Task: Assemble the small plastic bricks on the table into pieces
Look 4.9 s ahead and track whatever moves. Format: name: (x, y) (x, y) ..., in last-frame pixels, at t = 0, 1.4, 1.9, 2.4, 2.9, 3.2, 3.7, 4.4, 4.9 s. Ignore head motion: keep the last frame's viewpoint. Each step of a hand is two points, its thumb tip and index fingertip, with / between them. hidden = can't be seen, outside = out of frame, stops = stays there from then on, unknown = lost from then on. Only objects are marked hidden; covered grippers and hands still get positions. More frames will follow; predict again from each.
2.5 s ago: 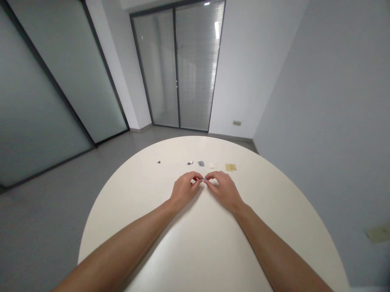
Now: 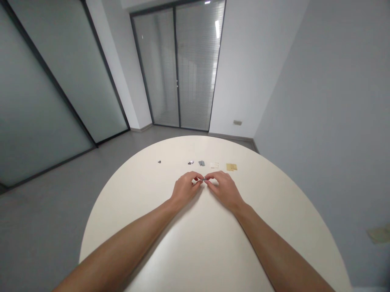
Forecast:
small light grey plastic brick: (204, 179) (202, 174) (200, 159) (199, 159) (197, 163) (192, 165) (199, 159) stops
left hand: (199, 182)/(204, 181) (194, 181)/(195, 181) (194, 179)/(196, 179) (195, 178)/(197, 179) (195, 178)/(196, 179) (194, 177)/(196, 178) (193, 176)/(195, 178) (193, 177)/(195, 178) (191, 174)/(193, 173)
right hand: (206, 181)/(205, 179) (205, 174)/(203, 174) (202, 158)/(201, 159) (202, 158)/(201, 159) (202, 159)/(201, 159) (197, 163)/(195, 161) (201, 158)/(200, 158) stops

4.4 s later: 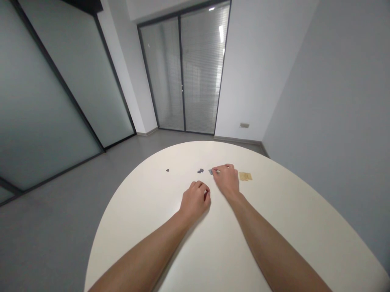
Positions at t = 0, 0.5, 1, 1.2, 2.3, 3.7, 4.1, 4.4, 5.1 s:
small dark grey plastic brick: (168, 170) (168, 170) (171, 171) (172, 172) (218, 194) stops
left hand: (207, 192)/(209, 194) (204, 190)/(206, 187) (180, 179)/(172, 172) (183, 180)/(177, 176) (215, 200)/(220, 196) (220, 197)/(223, 193) (218, 199)/(222, 194) stops
right hand: (214, 170)/(213, 170) (216, 170)/(213, 170) (229, 195)/(226, 191) (232, 197)/(228, 194) (225, 201)/(221, 201) (225, 199)/(224, 198) stops

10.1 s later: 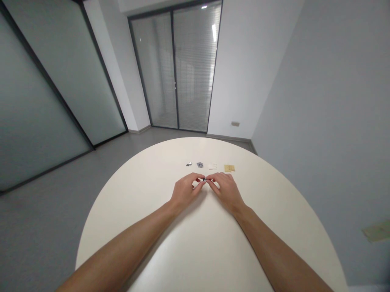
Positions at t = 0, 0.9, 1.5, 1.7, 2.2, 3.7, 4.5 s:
small dark grey plastic brick: (205, 179) (203, 181) (190, 173) (184, 169) (186, 165) stops
left hand: (203, 182)/(205, 178) (202, 181)/(203, 182) (188, 173)/(188, 173) (181, 169)/(182, 169) (180, 165)/(181, 166) (200, 187)/(201, 174) (201, 190)/(202, 178)
right hand: (207, 181)/(206, 180) (205, 182)/(205, 182) (208, 184)/(206, 184) (208, 184)/(206, 183) (208, 185)/(206, 183) (205, 190)/(209, 176) (205, 189)/(208, 176)

